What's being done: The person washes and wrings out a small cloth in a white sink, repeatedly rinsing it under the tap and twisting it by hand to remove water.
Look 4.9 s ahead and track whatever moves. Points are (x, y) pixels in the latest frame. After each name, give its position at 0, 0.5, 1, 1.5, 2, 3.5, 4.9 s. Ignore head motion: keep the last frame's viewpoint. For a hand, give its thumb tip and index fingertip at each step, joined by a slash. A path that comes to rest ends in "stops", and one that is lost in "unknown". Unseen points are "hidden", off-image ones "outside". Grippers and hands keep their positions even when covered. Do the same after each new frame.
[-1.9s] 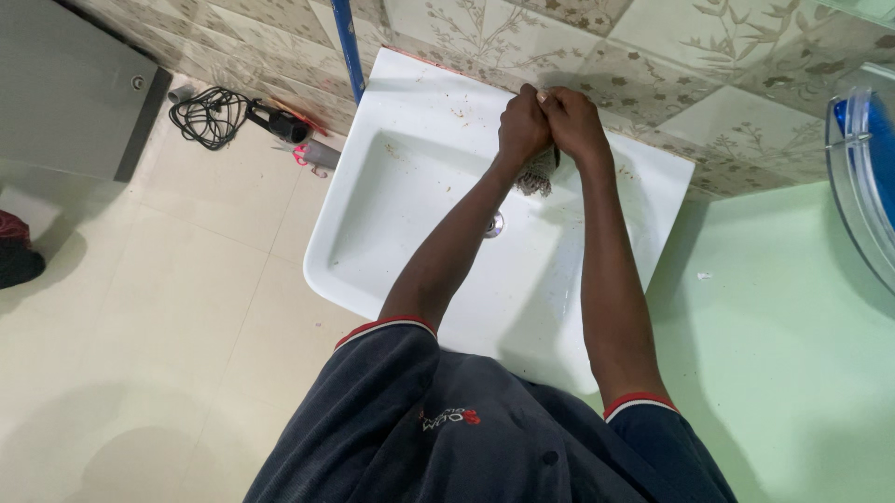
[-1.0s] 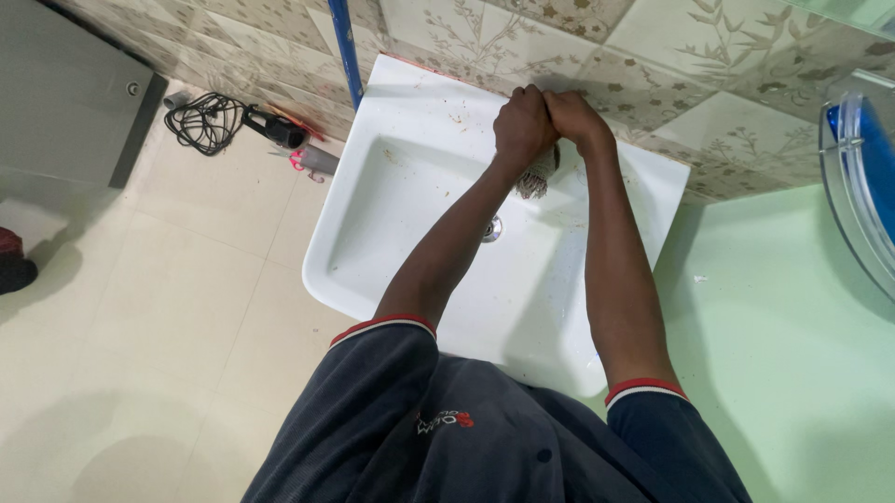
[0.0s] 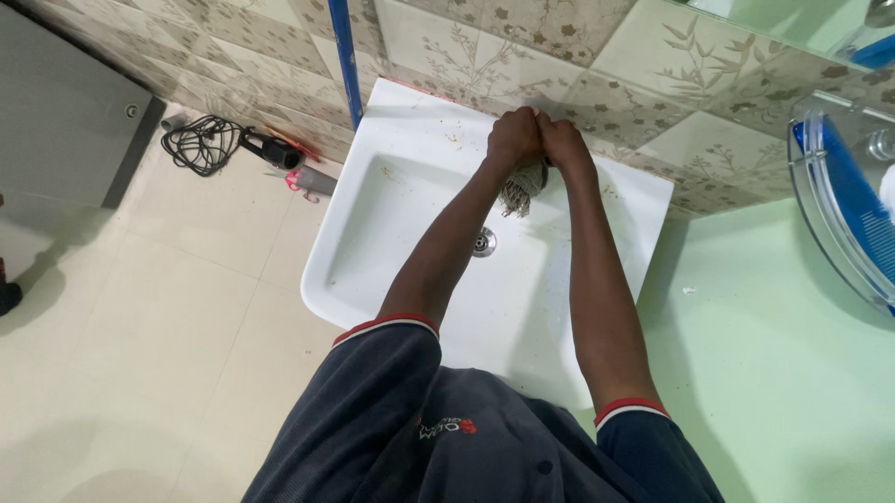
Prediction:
grey woven cloth: (524, 182) (525, 175) (530, 131) (503, 185) (512, 179) (521, 198) (534, 131)
left hand: (551, 139)/(534, 125) (540, 123)/(526, 121) (537, 140)/(515, 116) (503, 204)/(487, 168) (516, 170)/(501, 140) (512, 191)/(499, 152) (537, 135)/(518, 103)
right hand: (539, 109)/(541, 144) (539, 119)/(536, 124) (535, 133)/(538, 115) (498, 206)/(505, 185) (516, 168)/(517, 153) (545, 178)/(559, 167) (537, 129)/(544, 113)

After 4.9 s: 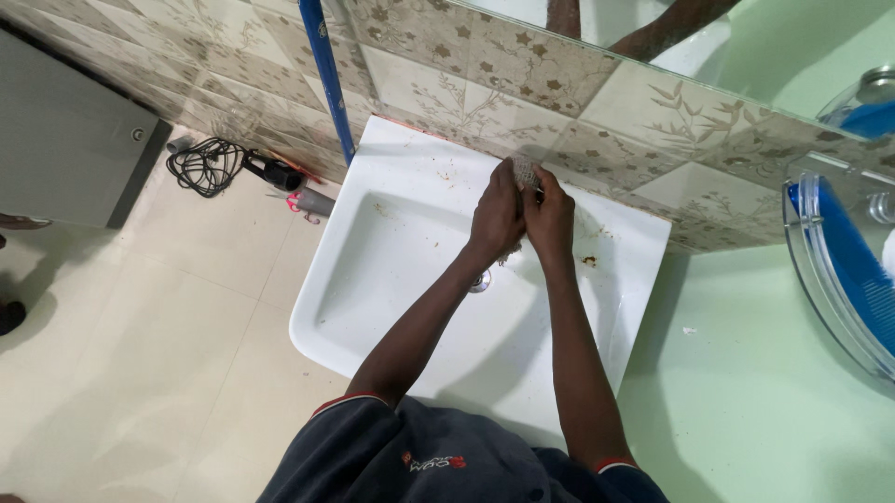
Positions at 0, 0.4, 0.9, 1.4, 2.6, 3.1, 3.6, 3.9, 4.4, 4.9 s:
grey woven cloth: (523, 189) (509, 223) (517, 221) (507, 204) (488, 238) (506, 285) (539, 198) (534, 168) (538, 158) (534, 170)
left hand: (526, 194)/(507, 161) (536, 184)/(516, 171) (533, 178)/(513, 176) (504, 217)/(495, 204) (486, 253)/(482, 221) (506, 306)/(489, 251) (546, 236)/(560, 210) (543, 192)/(550, 168) (540, 188)/(546, 165) (534, 200)/(539, 179)
right hand: (527, 187)/(534, 169) (529, 163)/(526, 174) (528, 166)/(531, 183) (501, 218)/(513, 197) (483, 253)/(502, 227) (525, 275)/(536, 253) (557, 229)/(544, 209) (550, 192)/(528, 179) (544, 195)/(533, 181) (546, 198)/(539, 180)

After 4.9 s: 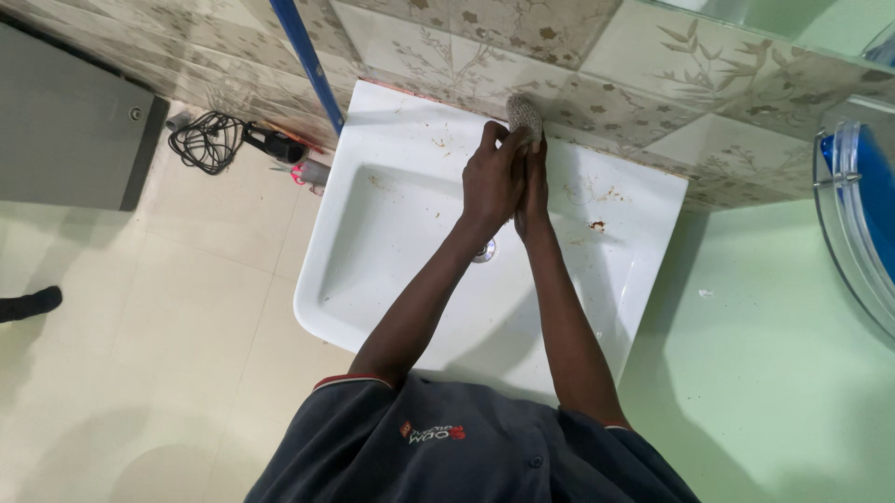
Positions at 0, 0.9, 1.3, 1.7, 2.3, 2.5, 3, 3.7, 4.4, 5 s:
grey woven cloth: (523, 123) (486, 170) (501, 142) (501, 154) (496, 191) (487, 221) (499, 191) (490, 208) (542, 186) (484, 222)
left hand: (522, 156)/(526, 132) (448, 172)/(453, 152) (482, 135)/(487, 114) (492, 119)/(500, 112) (483, 211)/(475, 183) (479, 235)/(475, 209) (495, 186)/(491, 158) (489, 201)/(485, 175) (520, 217)/(520, 164) (483, 241)/(464, 195)
right hand: (538, 153)/(534, 133) (460, 203)/(485, 169) (486, 169)/(490, 134) (492, 148)/(499, 114) (495, 228)/(495, 201) (489, 249)/(494, 221) (500, 206)/(512, 179) (494, 221)/(503, 193) (530, 219)/(555, 187) (493, 247)/(505, 208)

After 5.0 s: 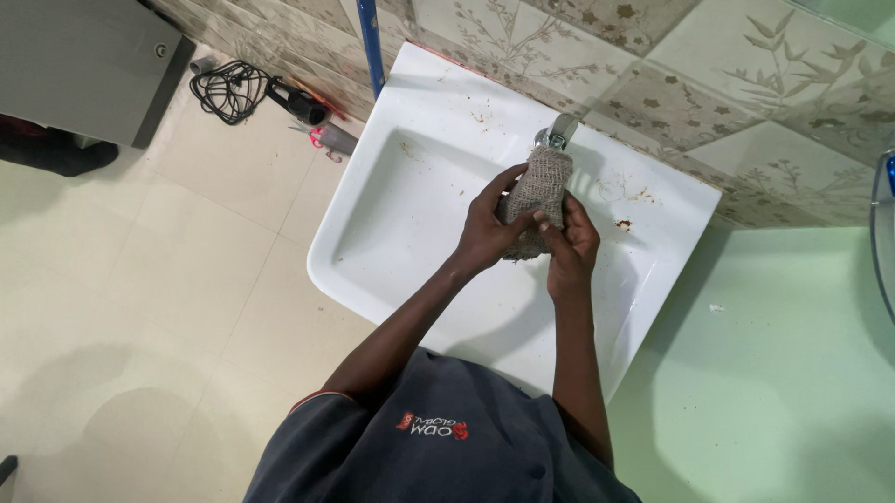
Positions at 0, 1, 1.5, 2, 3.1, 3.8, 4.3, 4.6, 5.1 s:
grey woven cloth: (538, 196) (574, 249) (546, 238) (502, 282) (507, 232) (513, 227) (493, 274) (498, 332) (520, 249)
left hand: (539, 214)/(524, 165) (553, 304)/(576, 199) (554, 270)/(557, 215) (525, 268)/(538, 276) (524, 214)/(518, 207) (505, 216)/(518, 189) (498, 291)/(507, 311) (475, 373)/(484, 367) (495, 243)/(500, 230)
right hand: (543, 223)/(558, 186) (576, 238)/(587, 230) (580, 188)/(598, 170) (531, 237)/(528, 229) (486, 254)/(498, 248) (503, 248)/(514, 235) (483, 297)/(485, 278) (516, 277)/(537, 284) (527, 257)/(531, 250)

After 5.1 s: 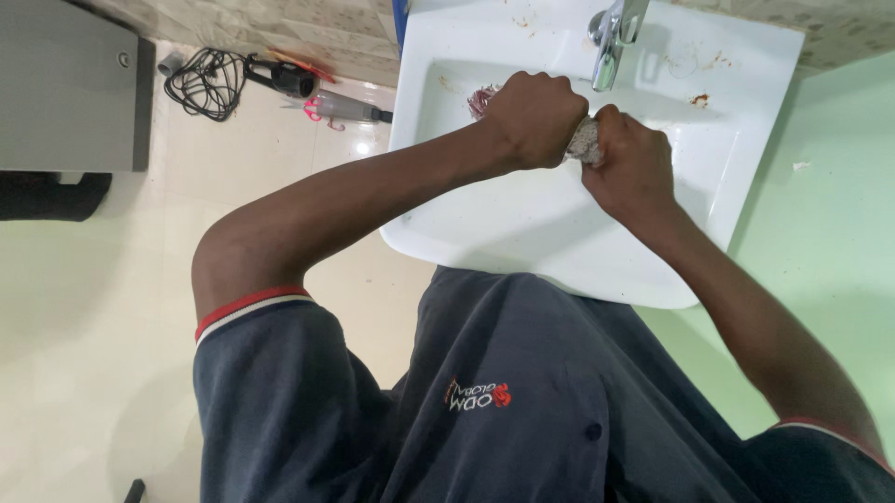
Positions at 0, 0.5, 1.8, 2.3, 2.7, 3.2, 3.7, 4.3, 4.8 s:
grey woven cloth: (583, 140) (597, 164) (547, 162) (472, 135) (578, 126) (613, 136) (569, 140) (592, 85) (590, 141)
left hand: (551, 141)/(554, 124) (619, 124)/(612, 104) (562, 89)/(538, 97) (527, 133)/(515, 146) (609, 138)/(608, 176) (581, 184)/(575, 205) (555, 180)/(554, 156) (584, 16)/(568, 8) (664, 70)/(636, 69)
right hand: (593, 146)/(598, 136) (557, 192)/(571, 173) (538, 209)/(533, 195) (542, 195)/(542, 164) (510, 126)/(596, 34) (607, 24)/(647, 32) (624, 81)/(628, 89) (545, 123)/(564, 117) (517, 209)/(549, 191)

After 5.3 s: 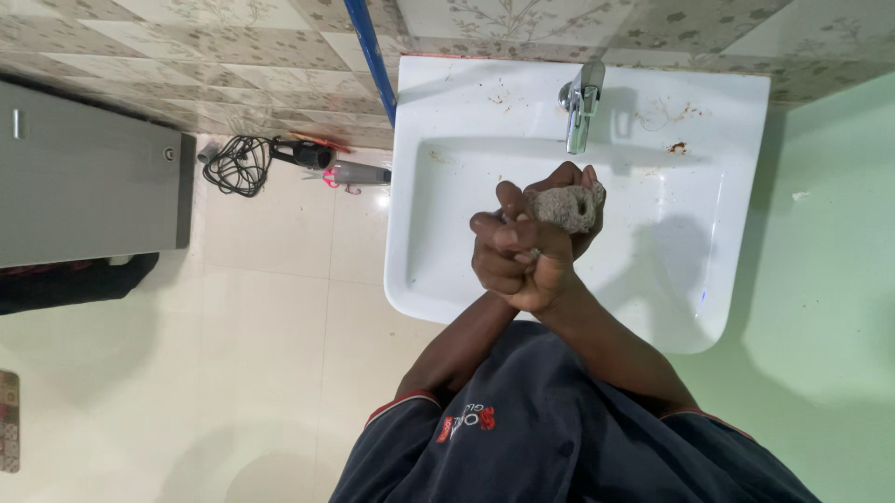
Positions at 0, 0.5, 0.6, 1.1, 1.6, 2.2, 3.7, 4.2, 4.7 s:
grey woven cloth: (562, 210) (542, 194) (533, 197) (530, 199) (554, 187) (555, 232) (585, 149) (572, 146) (553, 137)
left hand: (579, 197)/(569, 222) (506, 211)/(512, 224) (499, 213)/(505, 223) (488, 218)/(492, 226) (511, 207)/(506, 197) (564, 265)/(553, 210) (548, 137)/(569, 140) (530, 140)/(550, 135) (475, 113)/(486, 110)
right hand: (509, 237)/(528, 227) (492, 202)/(507, 201) (483, 218)/(494, 210) (481, 212)/(495, 209) (498, 218)/(509, 223) (551, 250)/(566, 210) (604, 173)/(609, 139) (569, 175)/(578, 151) (652, 152)/(656, 154)

